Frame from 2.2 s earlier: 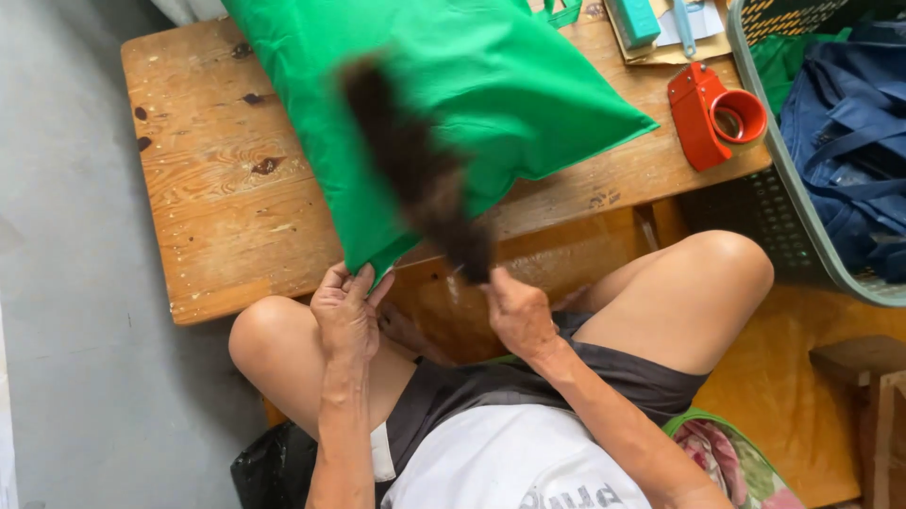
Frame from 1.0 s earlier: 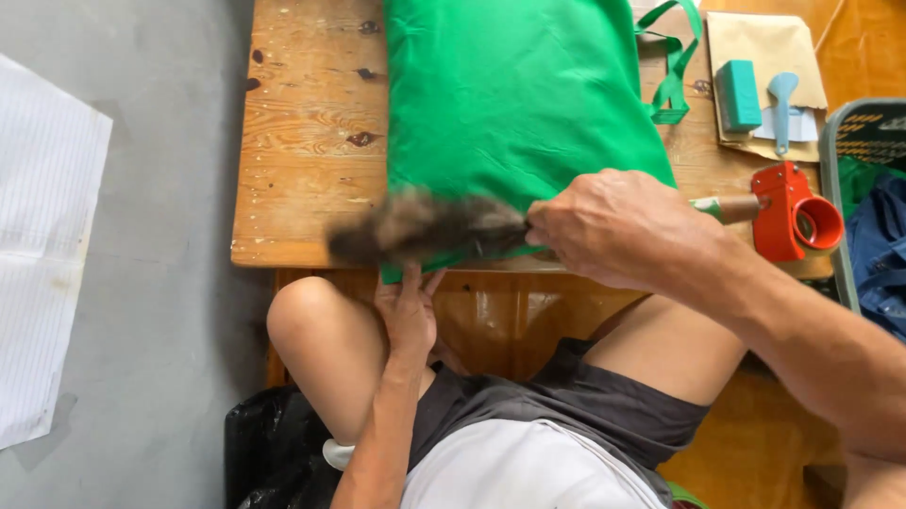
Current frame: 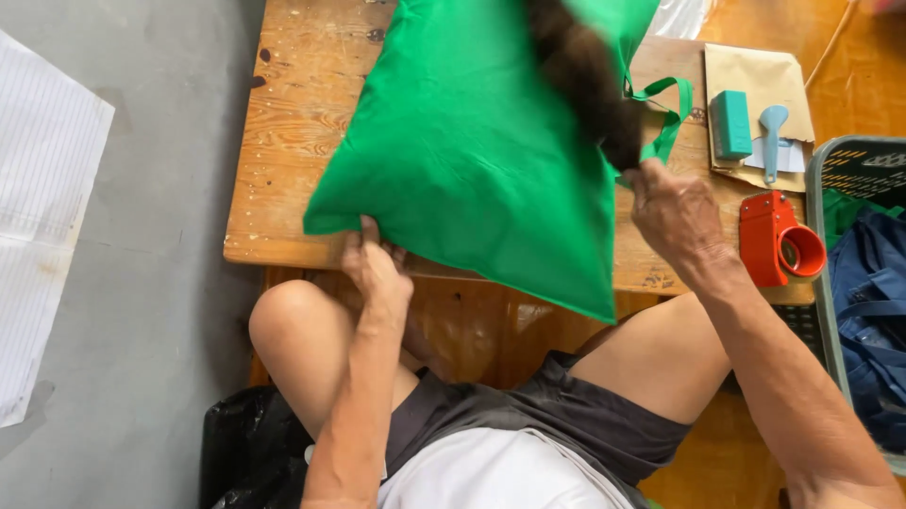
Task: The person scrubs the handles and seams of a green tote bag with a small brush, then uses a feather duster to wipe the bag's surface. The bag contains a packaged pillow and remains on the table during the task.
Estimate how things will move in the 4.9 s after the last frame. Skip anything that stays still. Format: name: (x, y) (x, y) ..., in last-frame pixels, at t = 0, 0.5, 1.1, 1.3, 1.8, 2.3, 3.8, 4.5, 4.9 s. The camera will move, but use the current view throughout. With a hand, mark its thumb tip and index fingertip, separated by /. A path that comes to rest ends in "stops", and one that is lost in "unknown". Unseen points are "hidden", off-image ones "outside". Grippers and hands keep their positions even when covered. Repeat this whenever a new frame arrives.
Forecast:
green tote bag with packaged pillow: (495, 113) (476, 106) (461, 89) (467, 70) (462, 101) (462, 105) (471, 108) (451, 119) (459, 110)
brown feather duster: (595, 99) (577, 115) (443, 176) (539, 123) (740, 194) (679, 198) (684, 137) (378, 78) (433, 118)
left hand: (365, 213)/(365, 209) (429, 201)/(434, 213) (372, 222)/(385, 229) (334, 198)/(342, 204) (407, 288)/(459, 283) (537, 202)/(529, 196) (455, 274)/(453, 303) (450, 289)/(445, 305) (457, 285)/(450, 300)
right hand: (622, 179)/(635, 188) (583, 195)/(589, 209) (530, 250)/(541, 259) (565, 216)/(566, 225) (674, 276)/(642, 285) (647, 307)/(620, 324) (649, 199)/(642, 210) (470, 79)/(422, 67) unknown

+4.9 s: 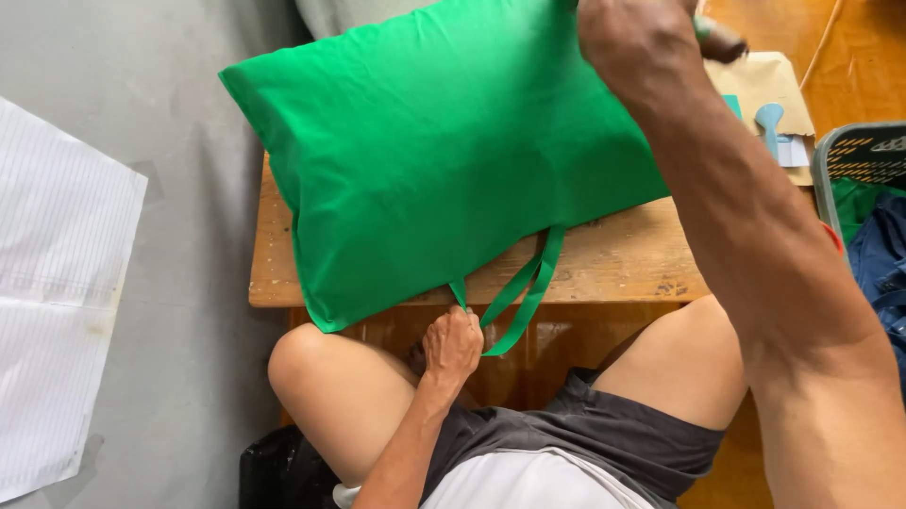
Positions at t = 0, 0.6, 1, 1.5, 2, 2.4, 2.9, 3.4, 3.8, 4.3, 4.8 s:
green tote bag with packaged pillow: (453, 148) (467, 146) (468, 135) (440, 112) (428, 106) (434, 117) (420, 140) (416, 151) (390, 168) (396, 149) (497, 117)
brown feather duster: (426, 163) (486, 194) (480, 216) (805, 230) (626, 191) (530, 199) (596, 241) (601, 201) (635, 219) (572, 159) (617, 179)
left hand: (466, 313)/(461, 328) (465, 273)/(445, 286) (421, 228)/(414, 235) (401, 210)/(335, 210) (547, 241)/(538, 241) (479, 253)/(480, 255) (442, 283)/(450, 295) (433, 271)/(439, 280) (396, 299)/(397, 300) (404, 235)/(359, 218) (432, 148)/(408, 116)

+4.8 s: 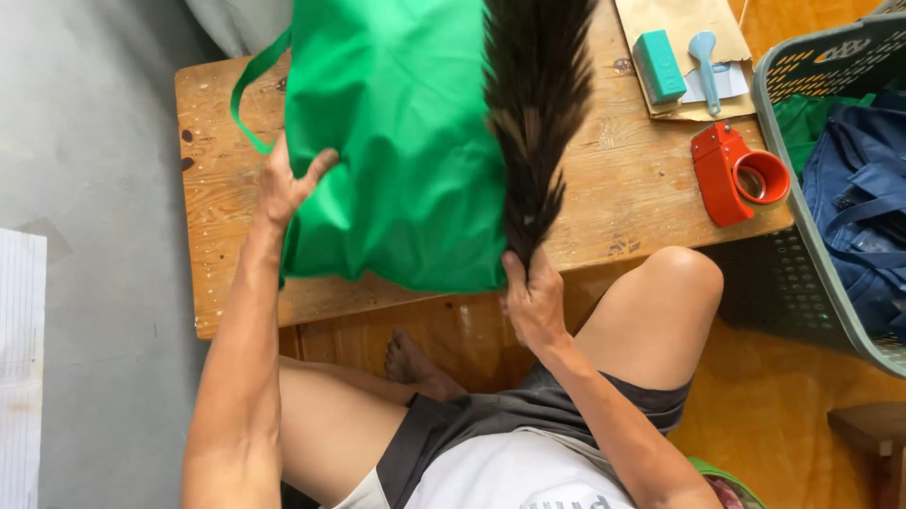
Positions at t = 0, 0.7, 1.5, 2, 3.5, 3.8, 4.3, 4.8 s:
green tote bag with packaged pillow: (396, 106) (366, 118) (350, 84) (351, 105) (339, 83) (337, 85) (385, 136) (376, 136)
brown feather duster: (535, 148) (530, 148) (553, 77) (589, 94) (555, 56) (524, 74) (606, 50) (473, 68)
left hand: (337, 152)/(309, 120) (438, 257)/(444, 269) (273, 221)/(292, 231) (295, 254)/(306, 263) (253, 209)/(233, 199) (248, 233)/(231, 221) (377, 315)/(344, 303) (388, 320)/(348, 295)
right hand: (511, 253)/(511, 250) (547, 230)/(539, 238) (552, 135)/(544, 136) (570, 135)/(565, 145) (546, 104)/(541, 126) (546, 127)/(552, 142) (594, 104)/(589, 118) (490, 119)/(509, 133)

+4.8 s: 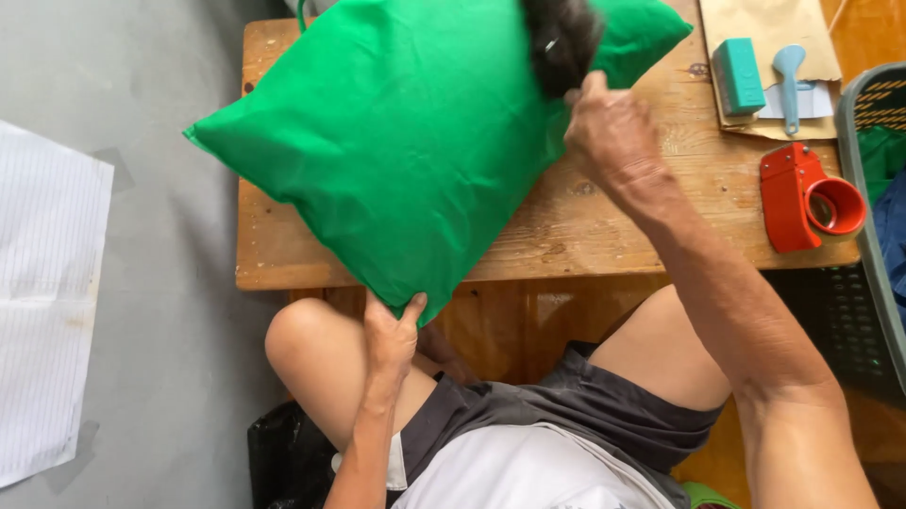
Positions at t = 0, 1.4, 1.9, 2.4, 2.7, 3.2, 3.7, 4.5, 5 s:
green tote bag with packaged pillow: (439, 113) (440, 127) (449, 111) (441, 115) (440, 123) (475, 105) (460, 106) (542, 137) (517, 133)
brown feather duster: (563, 49) (402, 107) outside (666, 15) (713, 55) outside outside stops
left hand: (423, 298)/(387, 267) (410, 258)/(375, 243) (408, 259)/(385, 251) (409, 260)/(391, 255) (412, 261)/(373, 248) (460, 260)/(453, 238) (310, 218)/(323, 207) (593, 308)/(566, 236) (414, 218)/(360, 180)
right hand: (561, 109)/(577, 125) (494, 108)/(441, 77) outside outside (771, 116)/(760, 82) outside (677, 231)/(675, 186) (756, 297)/(664, 234) (567, 369)/(560, 335)

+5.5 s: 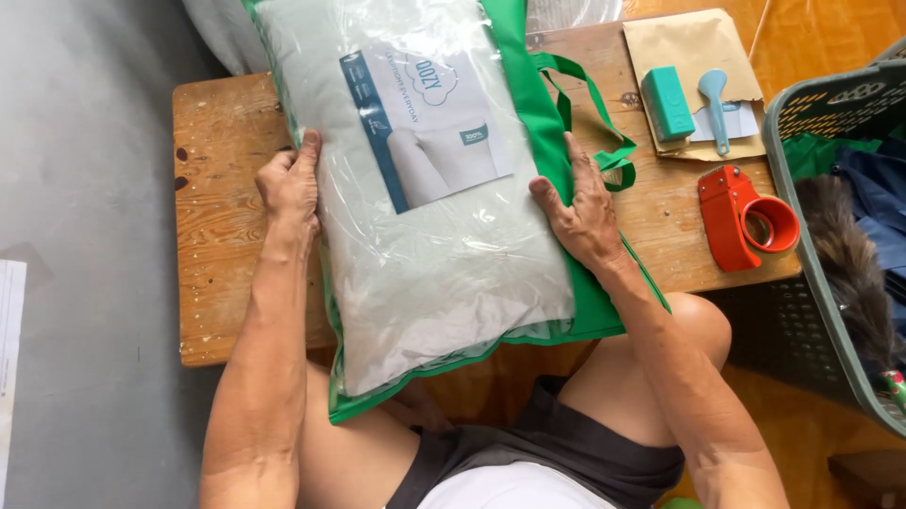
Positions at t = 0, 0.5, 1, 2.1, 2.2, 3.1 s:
green tote bag with packaged pillow: (446, 177) (439, 171) (431, 182) (432, 162) (429, 168) (446, 167)
left hand: (309, 127)/(310, 153) (313, 123)/(303, 128) (318, 142)/(300, 147) (448, 221)/(393, 134) stops
right hand: (537, 178)/(570, 131) (543, 203)/(569, 141) (376, 250)/(379, 161) (415, 65)/outside outside (565, 74)/(565, 43)

